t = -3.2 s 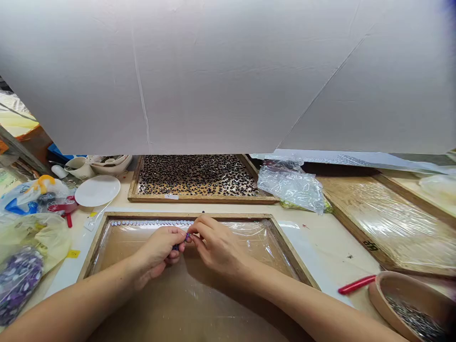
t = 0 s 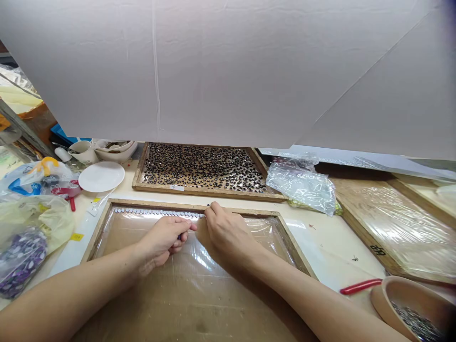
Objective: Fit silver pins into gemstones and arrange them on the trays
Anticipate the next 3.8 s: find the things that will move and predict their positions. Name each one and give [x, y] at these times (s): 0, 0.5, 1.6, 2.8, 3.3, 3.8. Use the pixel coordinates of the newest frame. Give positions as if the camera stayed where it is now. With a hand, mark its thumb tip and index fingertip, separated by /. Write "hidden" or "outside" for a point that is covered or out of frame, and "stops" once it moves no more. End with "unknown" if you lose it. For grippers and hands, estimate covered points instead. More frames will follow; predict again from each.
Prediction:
small purple gemstone: hidden hidden [196, 226] [207, 216] [204, 216] hidden
left hand: [197, 223]/[196, 230] [194, 223]/[197, 229] [198, 223]/[196, 233] [193, 224]/[200, 232] [195, 225]/[200, 233] [185, 210]/[196, 240]
right hand: [215, 224]/[210, 223] [212, 226]/[209, 228] [196, 227]/[194, 226] [215, 215]/[211, 222] [214, 219]/[211, 225] [198, 235]/[184, 234]

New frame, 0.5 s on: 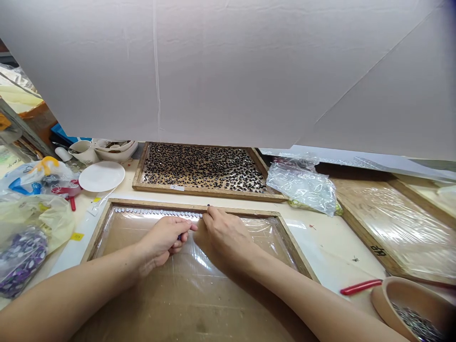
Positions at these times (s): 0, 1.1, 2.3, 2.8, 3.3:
small purple gemstone: hidden [197, 226] [207, 216] [205, 216] hidden
left hand: [194, 223]/[197, 229] [198, 223]/[196, 233] [193, 224]/[201, 232] [195, 225]/[201, 233] [185, 210]/[196, 240]
right hand: [213, 227]/[209, 228] [197, 227]/[195, 226] [215, 215]/[211, 222] [215, 219]/[211, 225] [199, 235]/[185, 234]

